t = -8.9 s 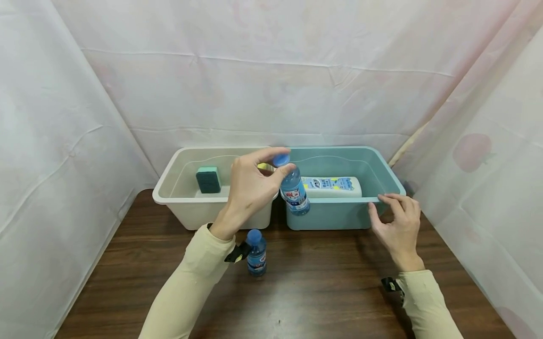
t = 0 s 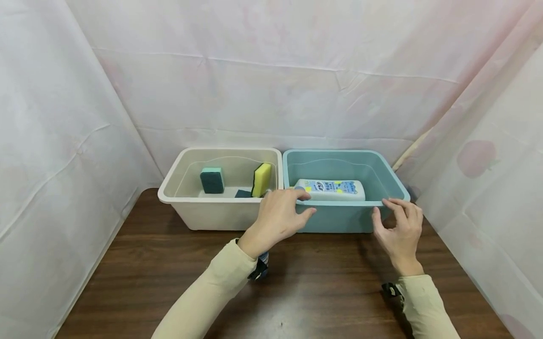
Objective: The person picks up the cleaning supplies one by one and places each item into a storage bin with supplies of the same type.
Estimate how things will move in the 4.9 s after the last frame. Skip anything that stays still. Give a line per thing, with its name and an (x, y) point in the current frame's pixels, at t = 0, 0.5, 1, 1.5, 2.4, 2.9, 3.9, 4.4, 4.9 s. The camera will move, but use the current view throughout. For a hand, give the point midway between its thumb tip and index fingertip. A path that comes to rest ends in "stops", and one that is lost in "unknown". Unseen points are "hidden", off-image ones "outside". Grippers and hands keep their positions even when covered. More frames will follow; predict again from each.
left hand: (313, 206) (308, 210) (303, 213) (297, 218) (291, 224) (284, 230) (271, 236) (264, 236) (262, 239)

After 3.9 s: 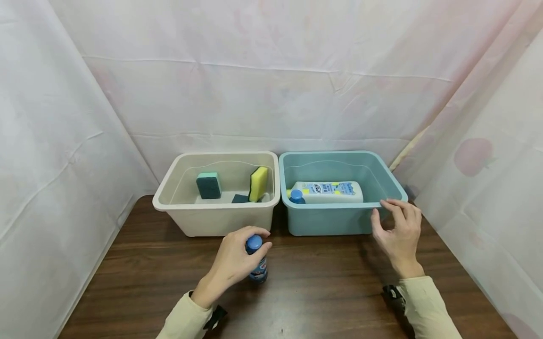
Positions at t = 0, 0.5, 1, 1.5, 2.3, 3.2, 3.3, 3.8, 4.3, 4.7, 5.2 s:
small blue bottle with blue cap: (258, 262) (258, 262) (257, 260) (258, 260) (258, 257) (261, 252) (262, 252) (264, 251) (270, 249) (272, 247) (276, 242)
left hand: (268, 242) (261, 242) (259, 245) (259, 246) (257, 243) (261, 237) (263, 237) (265, 234) (270, 232) (273, 230) (276, 224)

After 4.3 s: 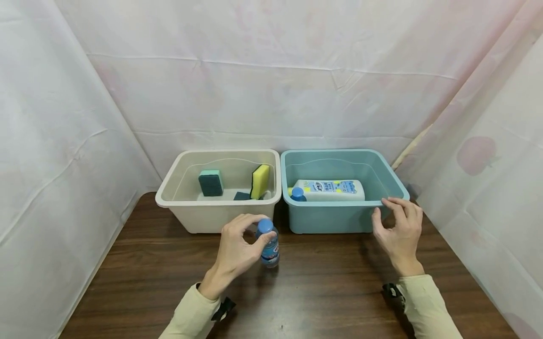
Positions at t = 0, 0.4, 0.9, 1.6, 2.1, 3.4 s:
small blue bottle with blue cap: (269, 245) (271, 242) (274, 238) (280, 230) (285, 226) (291, 215)
left hand: (271, 229) (273, 227) (277, 221) (283, 213) (287, 209) (288, 197)

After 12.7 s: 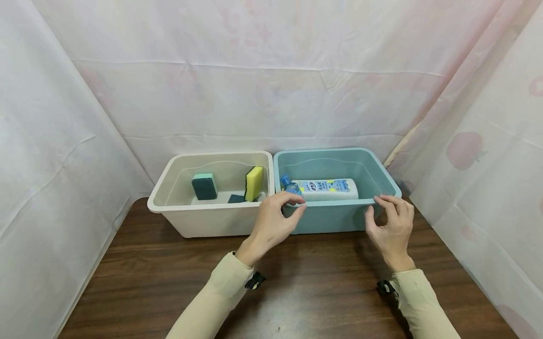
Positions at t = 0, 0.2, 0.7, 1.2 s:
left hand: (304, 207) (302, 210) (285, 219) (268, 229)

